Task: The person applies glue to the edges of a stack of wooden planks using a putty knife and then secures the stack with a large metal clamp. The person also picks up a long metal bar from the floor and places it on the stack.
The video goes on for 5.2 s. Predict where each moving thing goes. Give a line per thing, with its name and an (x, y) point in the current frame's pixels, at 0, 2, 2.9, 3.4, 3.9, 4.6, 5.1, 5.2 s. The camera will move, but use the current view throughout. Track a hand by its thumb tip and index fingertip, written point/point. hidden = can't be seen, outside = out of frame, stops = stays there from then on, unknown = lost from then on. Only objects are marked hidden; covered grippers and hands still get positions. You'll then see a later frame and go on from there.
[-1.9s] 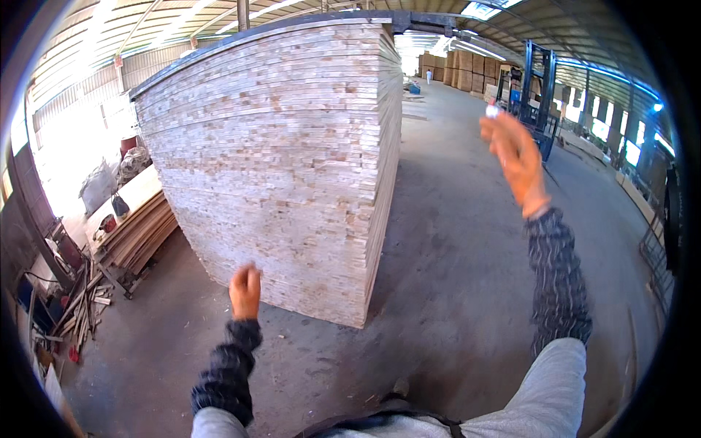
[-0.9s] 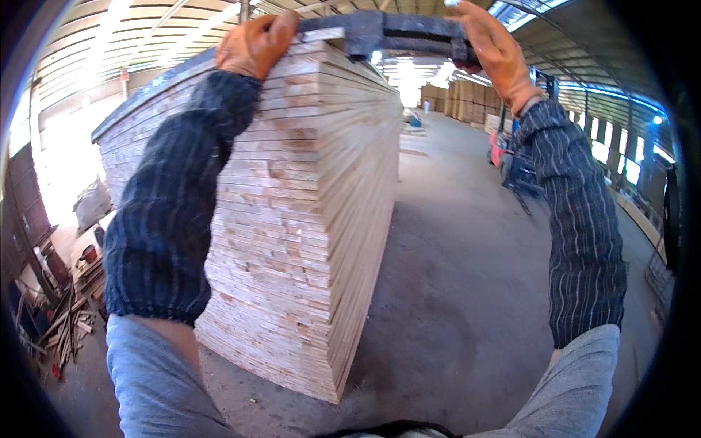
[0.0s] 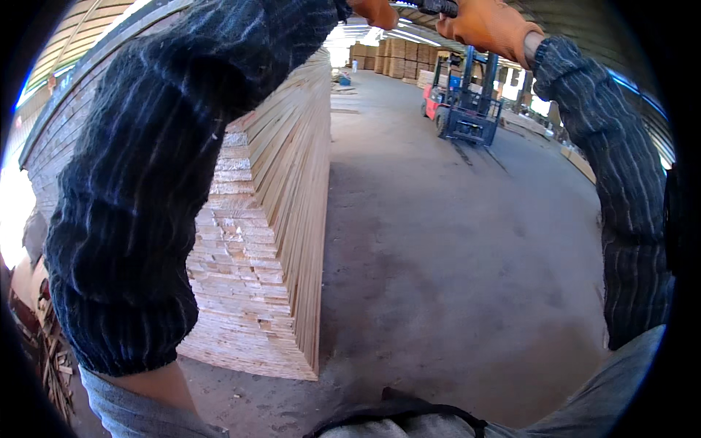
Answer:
long dark metal bar clamp: (93, 57) outside (162, 23) (162, 23) (162, 23) (198, 4) outside outside
wooden panel of joined strips: (93, 68) (93, 68) (93, 68) (93, 68) (93, 68) (93, 68) (123, 44) (126, 32)
right hand: (447, 25)/(455, 15) (463, 29)/(474, 21) unknown

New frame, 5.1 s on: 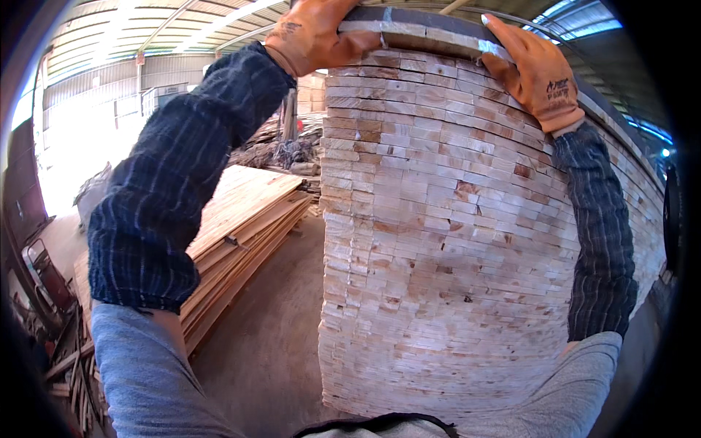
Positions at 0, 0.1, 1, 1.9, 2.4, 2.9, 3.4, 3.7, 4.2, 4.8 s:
long dark metal bar clamp: (586, 90) (599, 90) (607, 104) (624, 130) (612, 119) (612, 122) (633, 132) (621, 126) (616, 119) (609, 112)
wooden panel of joined strips: (584, 102) (597, 102) (605, 117) (624, 136) (611, 125) (610, 129) (631, 141) (619, 137) (612, 129) (605, 122)
left hand: (367, 38)/outside (374, 23)/outside (382, 33)/outside unknown
right hand: (488, 57)/(485, 17) (496, 48)/(490, 10) (496, 61)/(495, 22) (556, 61)/(560, 62) (550, 59)/(558, 71) (553, 63)/(556, 73) (565, 77)/(562, 58) (545, 66)/(542, 42) (524, 47)/(525, 27) (528, 50)/(526, 28)

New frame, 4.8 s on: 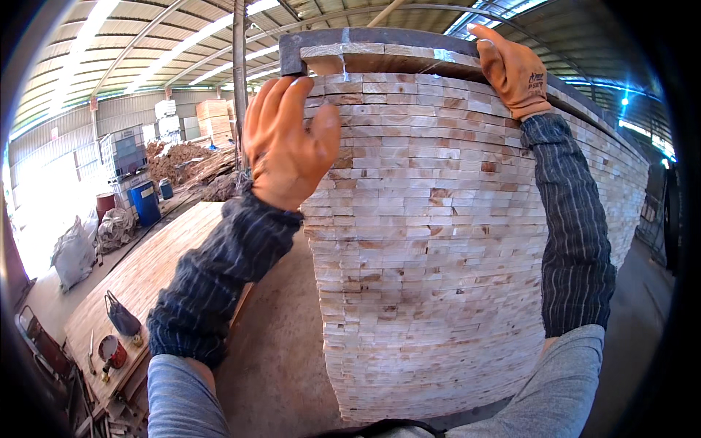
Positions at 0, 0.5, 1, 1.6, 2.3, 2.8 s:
long dark metal bar clamp: (561, 87) (557, 85) (558, 88) (527, 75) stops
wooden panel of joined strips: (559, 96) (555, 95) (555, 98) (526, 87) stops
left hand: (324, 105)/(311, 81) (443, 150)/(431, 109) (468, 148)/(468, 115) (410, 354)/(408, 340) (322, 307)/(335, 269) (272, 227)/(315, 182)
right hand: (477, 49)/(473, 28) (473, 52)/(467, 30) (463, 54)/(462, 32) (443, 90)/(445, 37) (453, 168)/(449, 95) (398, 194)/(346, 139)

